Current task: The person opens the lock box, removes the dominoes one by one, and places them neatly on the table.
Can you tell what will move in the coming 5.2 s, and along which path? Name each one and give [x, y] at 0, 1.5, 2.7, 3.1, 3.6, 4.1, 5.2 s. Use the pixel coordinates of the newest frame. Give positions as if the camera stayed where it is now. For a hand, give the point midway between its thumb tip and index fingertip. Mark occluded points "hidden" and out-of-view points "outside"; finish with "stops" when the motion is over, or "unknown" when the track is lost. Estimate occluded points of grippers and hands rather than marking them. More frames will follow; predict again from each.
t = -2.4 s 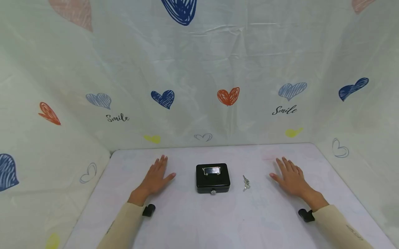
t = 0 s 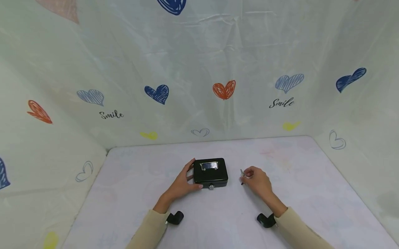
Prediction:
bunch of small silver keys: [243, 176] [239, 179] [238, 181] [234, 184] [227, 186] [221, 188] [217, 186]
right hand: [243, 179] [240, 180] [238, 182] [233, 184] [226, 186] [219, 189] [216, 189]

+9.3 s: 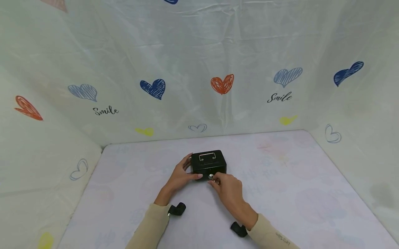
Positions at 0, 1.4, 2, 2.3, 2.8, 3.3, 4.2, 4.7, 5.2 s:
bunch of small silver keys: [216, 180] [214, 180] [213, 180] [213, 180] [213, 181] [212, 183] [212, 187] stops
right hand: [209, 184] [210, 182] [210, 182] [210, 183] [211, 184] [213, 186] [214, 189] stops

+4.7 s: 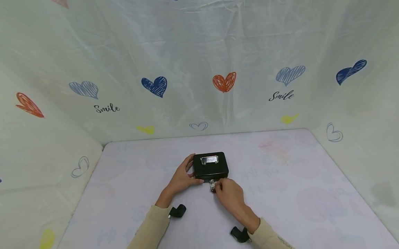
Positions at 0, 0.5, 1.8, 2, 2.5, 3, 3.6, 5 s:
right hand: [215, 189] [216, 190] [223, 168] stops

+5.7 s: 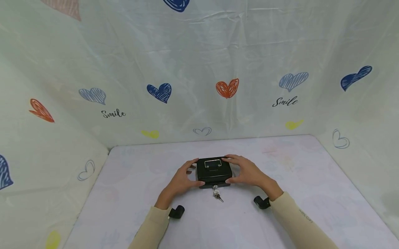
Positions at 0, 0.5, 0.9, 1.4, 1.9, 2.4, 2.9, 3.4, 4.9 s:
left hand: [200, 172] [200, 171] [201, 172] [202, 173] [202, 173] [202, 171] [202, 168] [201, 167] [201, 163]
right hand: [223, 171] [223, 170] [223, 170] [223, 170] [223, 171] [224, 171] [223, 168] [223, 167] [223, 160]

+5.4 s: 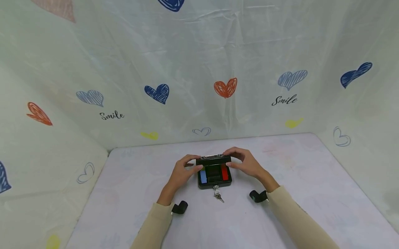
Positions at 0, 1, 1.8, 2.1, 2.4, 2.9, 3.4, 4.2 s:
left hand: [200, 163] [199, 157] [198, 155] [197, 154] [197, 152] [197, 151] [195, 149] [193, 147]
right hand: [224, 161] [223, 155] [223, 152] [224, 150] [224, 149] [224, 148] [223, 146] [224, 144]

